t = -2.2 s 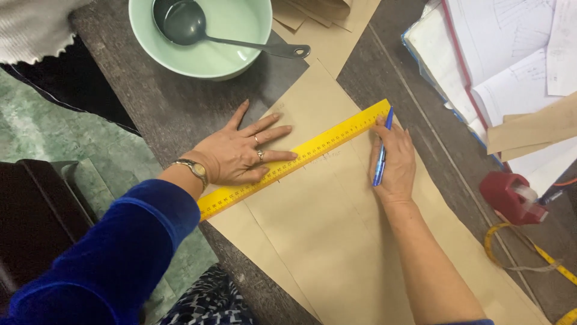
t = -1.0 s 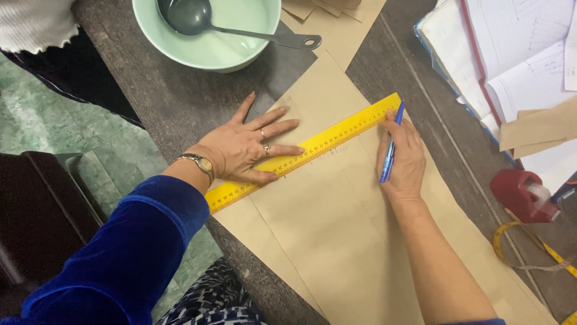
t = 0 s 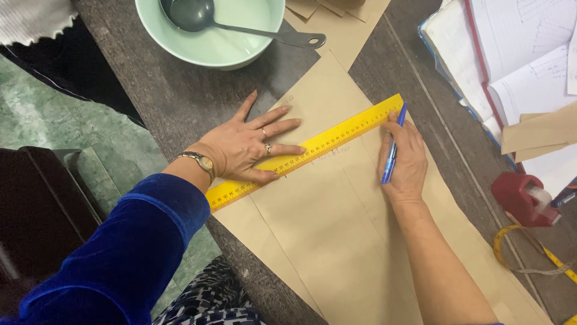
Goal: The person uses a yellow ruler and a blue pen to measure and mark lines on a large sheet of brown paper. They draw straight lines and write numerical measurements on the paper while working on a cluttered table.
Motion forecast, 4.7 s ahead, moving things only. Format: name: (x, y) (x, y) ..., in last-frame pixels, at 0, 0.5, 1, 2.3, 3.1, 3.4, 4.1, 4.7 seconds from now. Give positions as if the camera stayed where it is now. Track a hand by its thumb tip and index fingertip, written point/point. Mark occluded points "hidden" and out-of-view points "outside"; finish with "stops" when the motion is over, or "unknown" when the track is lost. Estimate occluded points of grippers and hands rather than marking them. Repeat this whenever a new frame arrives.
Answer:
blue pen: (394, 144) (394, 143) (394, 144) (394, 144) (413, 145) (374, 173) (359, 180) (359, 180)
right hand: (388, 135)/(384, 127) (388, 134)/(384, 127) (388, 135)/(384, 126) (389, 134)/(384, 127) (405, 133)/(408, 116) (352, 160)/(342, 149) (331, 169)/(327, 163) (331, 170)/(327, 166)

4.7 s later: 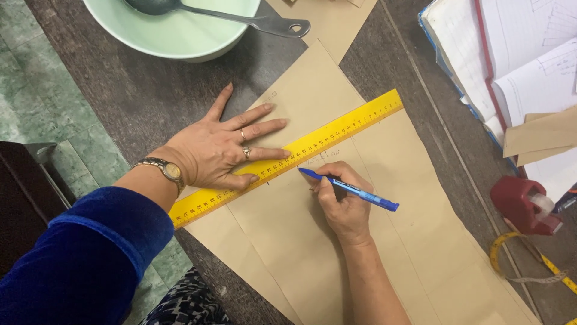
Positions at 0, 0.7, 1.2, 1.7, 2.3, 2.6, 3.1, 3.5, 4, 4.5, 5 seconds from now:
yellow ruler: (288, 158) (287, 158) (284, 159) (284, 160) (280, 161) (278, 161) (272, 162) (271, 162) (268, 165) (268, 166) (262, 166)
blue pen: (349, 189) (347, 189) (355, 186) (377, 174) (375, 175) (378, 174) (400, 158) (399, 158) (428, 145) (424, 144) (440, 179)
right hand: (318, 178)/(313, 172) (317, 176)/(313, 170) (329, 175)/(322, 170) (350, 161)/(347, 156) (349, 164)/(343, 158) (355, 163)/(349, 159) (376, 144)/(372, 140) (374, 145)/(371, 141) (405, 134)/(401, 130) (402, 132)/(398, 127) (421, 164)/(418, 161)

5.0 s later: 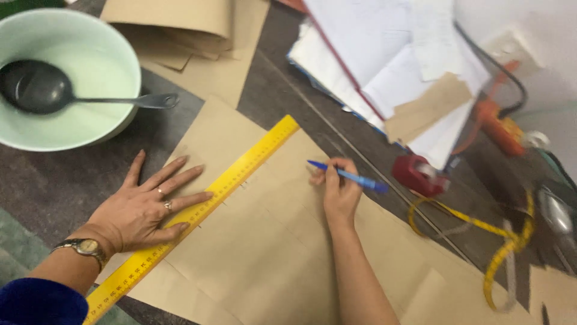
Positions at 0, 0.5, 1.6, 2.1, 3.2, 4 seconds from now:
yellow ruler: (200, 209) (217, 169) (339, 246) (450, 294) (404, 202) (404, 202)
blue pen: (348, 175) outside outside outside (455, 225) outside
yellow and white measuring tape: (491, 230) (491, 230) (491, 230) (491, 230) (486, 226) outside
left hand: (188, 228)/(211, 193) (188, 221)/(185, 189) (378, 297)/(359, 274) outside outside outside
right hand: (331, 167)/(328, 166) outside/(409, 310) outside outside (448, 230)/(449, 220) outside

